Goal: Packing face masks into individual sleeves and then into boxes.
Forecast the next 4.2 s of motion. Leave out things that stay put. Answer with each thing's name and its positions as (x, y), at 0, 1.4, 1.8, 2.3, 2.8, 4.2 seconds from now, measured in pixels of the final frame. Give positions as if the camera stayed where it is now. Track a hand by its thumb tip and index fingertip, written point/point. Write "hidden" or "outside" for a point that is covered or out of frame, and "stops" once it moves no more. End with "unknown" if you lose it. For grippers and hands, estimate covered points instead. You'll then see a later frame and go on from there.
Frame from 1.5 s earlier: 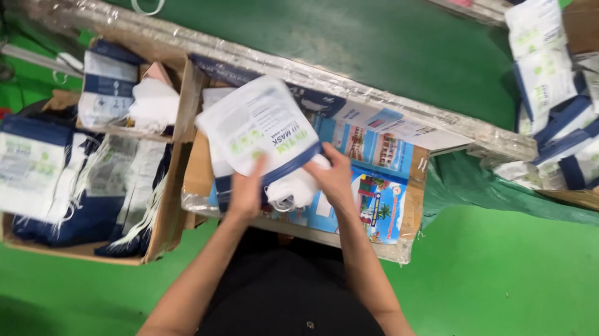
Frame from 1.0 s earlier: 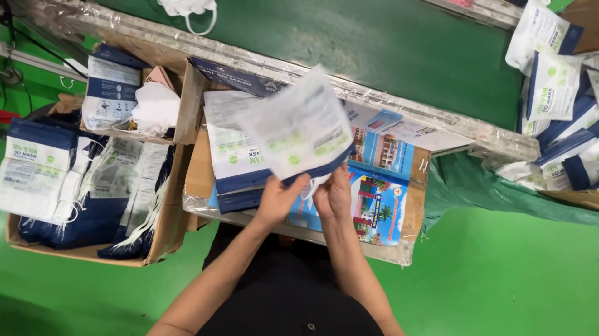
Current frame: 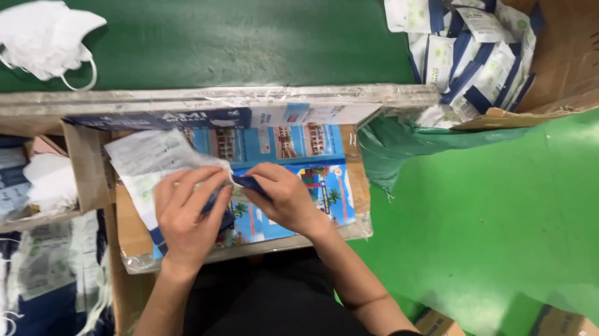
white and navy mask pouch: (211, 177) (279, 135) hidden hidden hidden hidden
white and navy mask pouch: (150, 166) (150, 166) (150, 166) (150, 166) (150, 166) (138, 201)
stack of white masks: (47, 39) (47, 39) (150, 53) (280, 153) (274, 186) (260, 196)
white folded mask: hidden hidden (100, 76) (97, 60) hidden hidden
left hand: (229, 187)/(224, 172) (172, 93)/(123, 55) (138, 67)/(137, 43) (157, 83)/(129, 62) (270, 184)/(272, 177) (180, 232)/(179, 225)
right hand: (246, 194)/(245, 182) (290, 149)/(288, 137) (302, 138)/(304, 119) (287, 163)/(291, 147) (290, 179)/(292, 169) (270, 183)/(268, 175)

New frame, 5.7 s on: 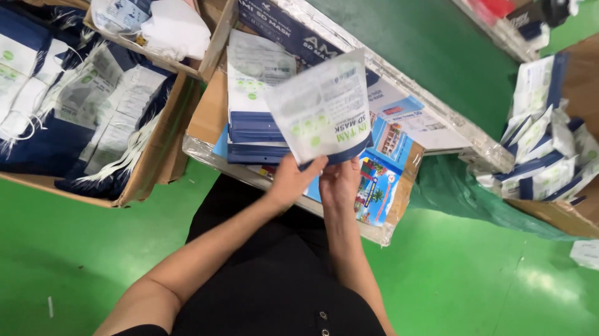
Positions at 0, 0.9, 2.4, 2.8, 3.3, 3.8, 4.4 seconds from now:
white and navy mask pouch: (323, 112) (331, 164) (514, 106) stops
stack of white masks: outside outside (403, 124) (374, 160) (370, 154) (313, 151) (336, 157)
white and navy mask pouch: (255, 86) (255, 86) (255, 86) (255, 86) (255, 86) (263, 93) (304, 104)
left hand: (321, 157)/(322, 147) (358, 154)/(368, 142) (365, 138)/(382, 102) (335, 175)/(358, 129) (342, 171)/(364, 130) (279, 130)/(276, 126) (318, 140)/(322, 136)
right hand: (343, 151)/(346, 147) (360, 160)/(366, 147) (375, 137)/(395, 120) (340, 170)/(375, 142) (353, 168)/(358, 160) (324, 139)/(324, 133) (334, 138)/(342, 130)

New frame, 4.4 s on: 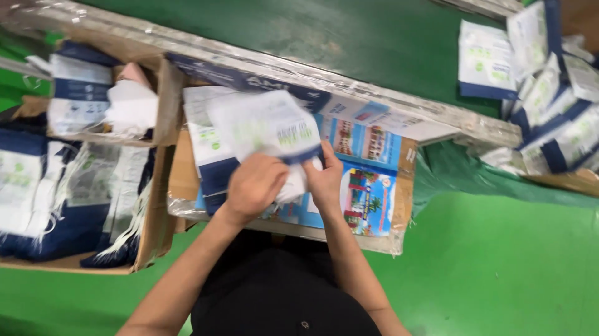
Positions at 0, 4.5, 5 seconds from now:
right hand: (301, 156)/(307, 145) (340, 182)/(335, 178) (345, 187)/(341, 185)

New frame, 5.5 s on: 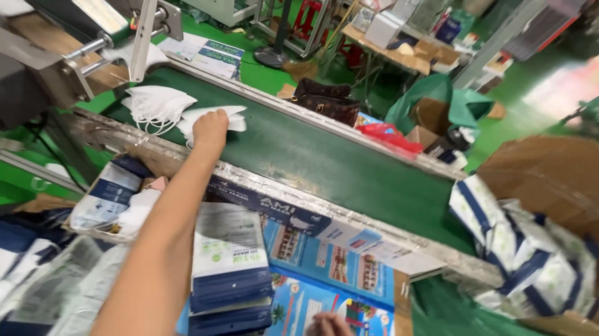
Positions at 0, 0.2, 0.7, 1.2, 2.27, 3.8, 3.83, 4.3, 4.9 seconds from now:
stack of white masks: (213, 121) (299, 199) (337, 298) (332, 304) (278, 318) hidden hidden hidden hidden
white and navy mask pouch: (229, 252) (229, 252) (229, 252) (229, 252) (270, 262) (296, 302) (300, 297) (292, 335) outside
left hand: (219, 124)/(218, 120) (275, 211)/(286, 191) (318, 324)/(324, 267) (318, 310)/(324, 266) (273, 295)/(269, 293) outside/(260, 312) outside/(256, 310) outside/(260, 334) outside/(282, 333)
right hand: (323, 317)/(319, 318) (346, 277)/(370, 252) (326, 312)/(344, 276) (329, 320)/(330, 294) (291, 294)/(300, 286) unknown

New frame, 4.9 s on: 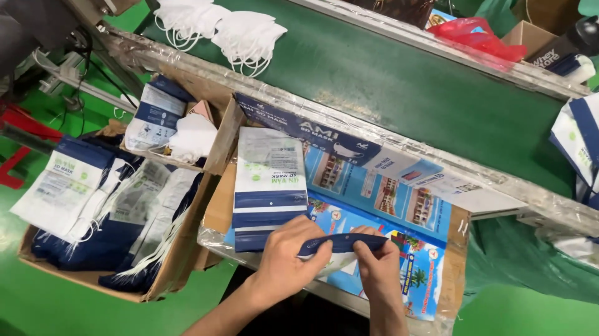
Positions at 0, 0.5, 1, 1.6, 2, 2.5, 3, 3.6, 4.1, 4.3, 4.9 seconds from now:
white and navy mask pouch: (339, 252) (525, 162) (555, 145) stops
stack of white masks: (249, 35) (250, 25) (413, 216) (443, 218) (385, 222) (387, 241) (359, 231) (326, 226) (332, 250) (329, 246) hidden
white and navy mask pouch: (271, 168) (271, 168) (271, 168) (271, 168) (271, 168) (271, 168) (273, 168) (316, 177) (338, 185) (302, 193) (369, 211)
left hand: (330, 244)/(326, 240) (271, 51)/(252, 10) (378, 207)/(399, 193) (353, 243)/(350, 228) (375, 248)/(362, 187) (365, 244)/(380, 202) (274, 201)/(272, 194) (310, 209)/(312, 201) (314, 208)/(291, 180) (314, 213)/(312, 203) (343, 249)/(343, 224)
right hand: (357, 244)/(358, 245) (473, 215)/(463, 193) (402, 215)/(416, 199) (431, 248)/(443, 238) (396, 246)/(403, 232) (374, 259)/(400, 224) (386, 226)/(384, 217) (344, 214)/(344, 199) (362, 219)/(370, 204) (340, 225)/(349, 208) (358, 228)/(362, 211)

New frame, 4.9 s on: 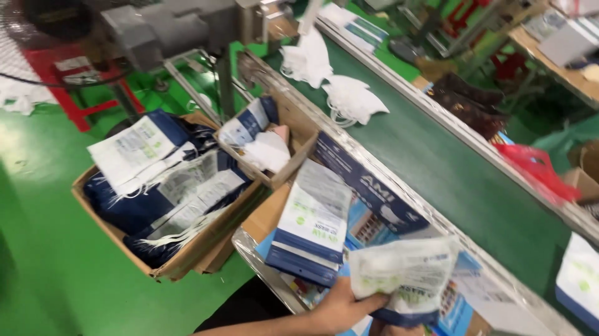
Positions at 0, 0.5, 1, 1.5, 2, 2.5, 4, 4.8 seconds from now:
white and navy mask pouch: (404, 278) (413, 312) (391, 297) (508, 294) outside stops
stack of white masks: (354, 99) (354, 99) (354, 99) (354, 99) (457, 247) (412, 310) (357, 274) hidden
white and navy mask pouch: (314, 213) (314, 213) (314, 213) (314, 213) (314, 213) (314, 213) (360, 227) (364, 252)
left hand: (385, 298)/(392, 276) (398, 326)/(415, 292) (374, 269)/(366, 267) (414, 160)/(431, 116) (420, 237)/(447, 229) (387, 312)/(426, 276) (356, 248)/(364, 241) (368, 293)/(370, 280)
right hand: (381, 291)/(389, 278) (389, 287)/(395, 274) (420, 307)/(418, 303) (517, 322)/(511, 298) (453, 285)/(501, 275) (394, 309)/(436, 295) (367, 273)/(378, 270) (389, 296)/(391, 286)

